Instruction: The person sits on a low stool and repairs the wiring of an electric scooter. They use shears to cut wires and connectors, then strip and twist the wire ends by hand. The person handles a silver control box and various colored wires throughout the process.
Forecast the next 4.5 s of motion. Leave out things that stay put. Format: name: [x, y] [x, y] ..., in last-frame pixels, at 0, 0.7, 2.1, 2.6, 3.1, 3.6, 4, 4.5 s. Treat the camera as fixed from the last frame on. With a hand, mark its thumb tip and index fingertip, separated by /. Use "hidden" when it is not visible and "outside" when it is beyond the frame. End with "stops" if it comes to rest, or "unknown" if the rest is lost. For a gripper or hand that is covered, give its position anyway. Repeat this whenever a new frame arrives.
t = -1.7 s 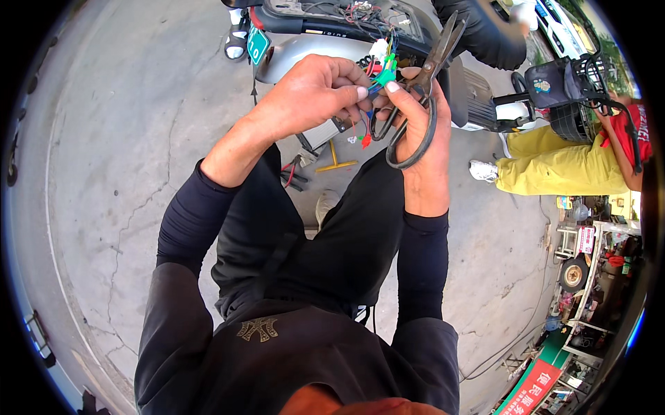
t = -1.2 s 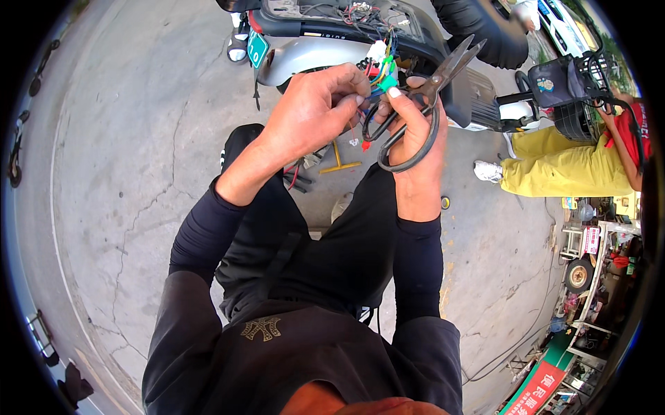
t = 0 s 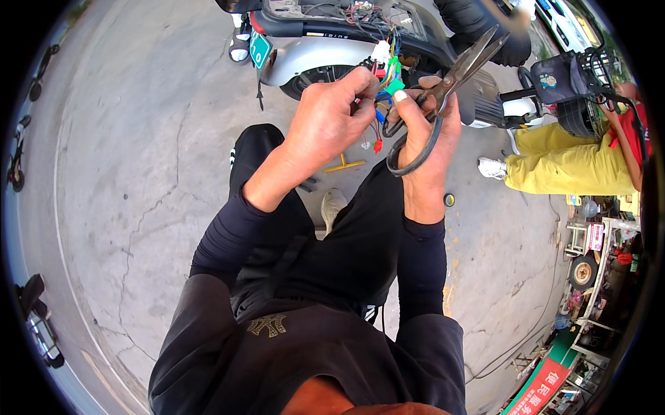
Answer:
large metal shears: [442, 91] [438, 101] [423, 102] [415, 93] [420, 100] [426, 99] [425, 96] [418, 172]
colored wire bundle with green connector: [393, 86] [388, 89] [390, 101] [390, 99] [395, 105] [401, 100] [398, 98] [393, 97]
left hand: [366, 101]/[366, 92] [367, 108]/[368, 100] [370, 111]/[369, 109] [371, 105]/[371, 107] [373, 108]/[370, 107] [375, 107]/[372, 103] [375, 106]/[369, 102] [370, 104]/[364, 97]
right hand: [398, 96]/[420, 83] [394, 97]/[419, 88] [381, 110]/[401, 92] [381, 106]/[397, 88] [389, 110]/[401, 93] [392, 107]/[407, 90] [391, 104]/[403, 87] [418, 178]/[400, 177]

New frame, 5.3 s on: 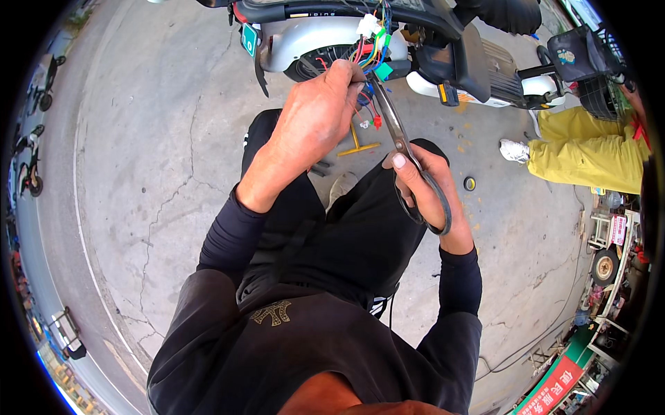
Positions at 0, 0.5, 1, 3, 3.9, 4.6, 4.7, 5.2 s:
large metal shears: [405, 150] [399, 154] [386, 150] [371, 115] [405, 252] hidden hidden hidden
colored wire bundle with green connector: [382, 72] [385, 77] [378, 73] [372, 88] [389, 69] [363, 65] [367, 70] [373, 86]
left hand: [359, 88]/[354, 79] [357, 84]/[354, 76] [353, 83]/[353, 83] [348, 83]/[353, 85] [363, 73]/[361, 70] [343, 94]/[345, 84] [345, 97]/[346, 89] [366, 109]/[370, 103]
right hand: [397, 156]/[391, 170] [386, 162]/[391, 174] [375, 162]/[386, 134] [365, 129]/[379, 119] [394, 259]/[402, 260] [365, 99]/[361, 79] [367, 104]/[363, 86] [381, 119]/[387, 112]

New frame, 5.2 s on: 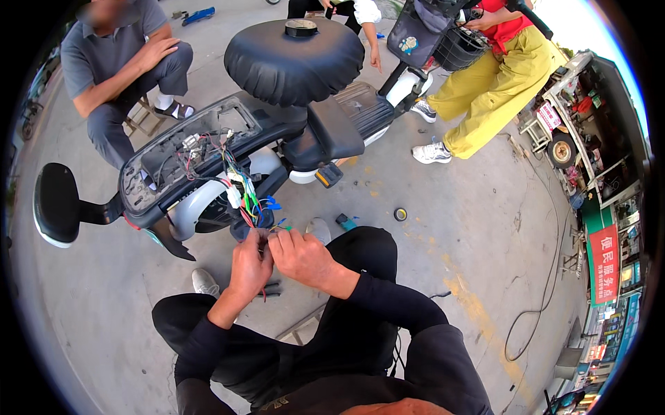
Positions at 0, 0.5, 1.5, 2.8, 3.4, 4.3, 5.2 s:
colored wire bundle with green connector: [262, 223] [267, 224] [275, 229] [281, 232] [264, 227] [256, 221] [170, 152]
silver control box: [259, 252] [259, 252] [259, 252] [259, 252] [259, 252] [259, 252] [156, 245]
left hand: [268, 243]/[268, 237] [277, 242]/[279, 232] [272, 244]/[274, 236] [273, 246]/[276, 235] [268, 245]/[271, 236] [247, 236]/[249, 231] [140, 169]/[142, 157]
right hand: [284, 246]/[283, 239] [295, 245]/[295, 240] [284, 242]/[287, 242] [285, 239]/[289, 254] [277, 248]/[284, 243] [287, 220]/[290, 227] [171, 268]/[170, 216]

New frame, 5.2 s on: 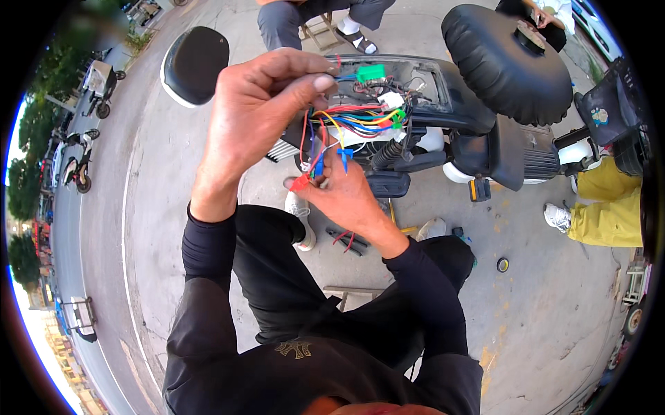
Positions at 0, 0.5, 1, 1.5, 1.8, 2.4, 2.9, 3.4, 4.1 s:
colored wire bundle with green connector: [364, 77] [335, 50] [334, 53] [293, 108] [314, 129] [342, 109] [358, 103] [317, 114] [312, 114]
silver control box: [286, 147] [343, 88] [339, 79] stops
short bent piece of wire: hidden hidden hidden hidden [303, 99] [314, 97] [338, 95] hidden hidden
left hand: [321, 74]/[328, 64] [318, 66]/[323, 60] [311, 70]/[318, 66] [296, 89]/[304, 82] [292, 92]/[302, 86] [307, 105]/[310, 97] [326, 103]/[330, 94] [296, 104]/[298, 99] [292, 110]/[298, 106]
right hand: [293, 180]/[319, 132] [295, 146]/[307, 133] [358, 70]/[361, 58] [298, 112]/[294, 97] [316, 137]/[312, 121] [339, 120]/[343, 107] [356, 113]/[357, 102] [321, 127]/[325, 115] [314, 126]/[320, 115]

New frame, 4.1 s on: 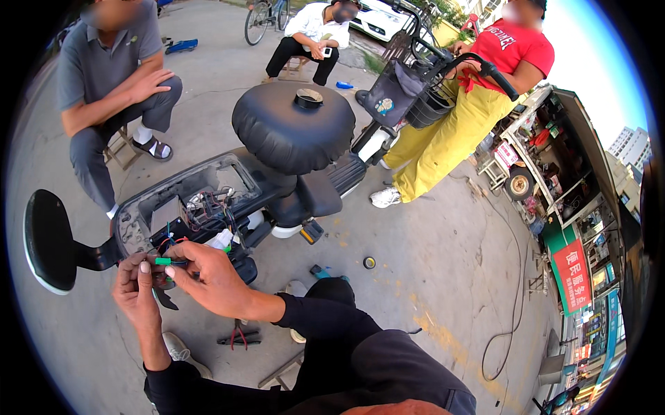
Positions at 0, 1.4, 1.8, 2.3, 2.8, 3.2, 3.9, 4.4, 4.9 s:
colored wire bundle with green connector: [163, 261] [163, 262] [166, 264] [164, 264] [167, 258] [178, 242] [192, 248] stops
left hand: [141, 262]/[142, 255] [138, 260]/[144, 250] [137, 262]/[141, 253] [136, 255]/[136, 241] [145, 257]/[150, 245] [148, 239]/[158, 236] [152, 248]/[163, 242] [154, 245]/[166, 239] [159, 248]/[171, 243]
right hand: [171, 271]/[169, 258] [173, 271]/[169, 259] [176, 271]/[173, 259] [172, 271]/[171, 257] [175, 267]/[172, 254] [183, 253]/[179, 241] [194, 255]/[191, 247] stops

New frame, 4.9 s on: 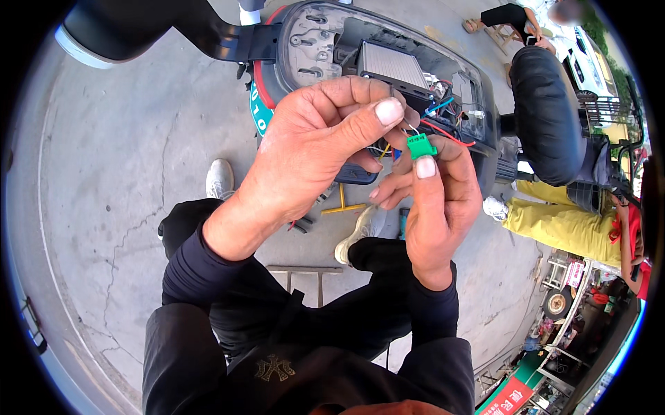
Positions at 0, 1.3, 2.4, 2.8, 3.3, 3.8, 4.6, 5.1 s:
left hand: [392, 103]/[401, 108] [393, 113]/[399, 109] [400, 115]/[406, 107] [402, 116]/[403, 113] [398, 111]/[402, 111] [400, 114]/[399, 117] [402, 117]/[402, 121] [407, 112]/[409, 110]

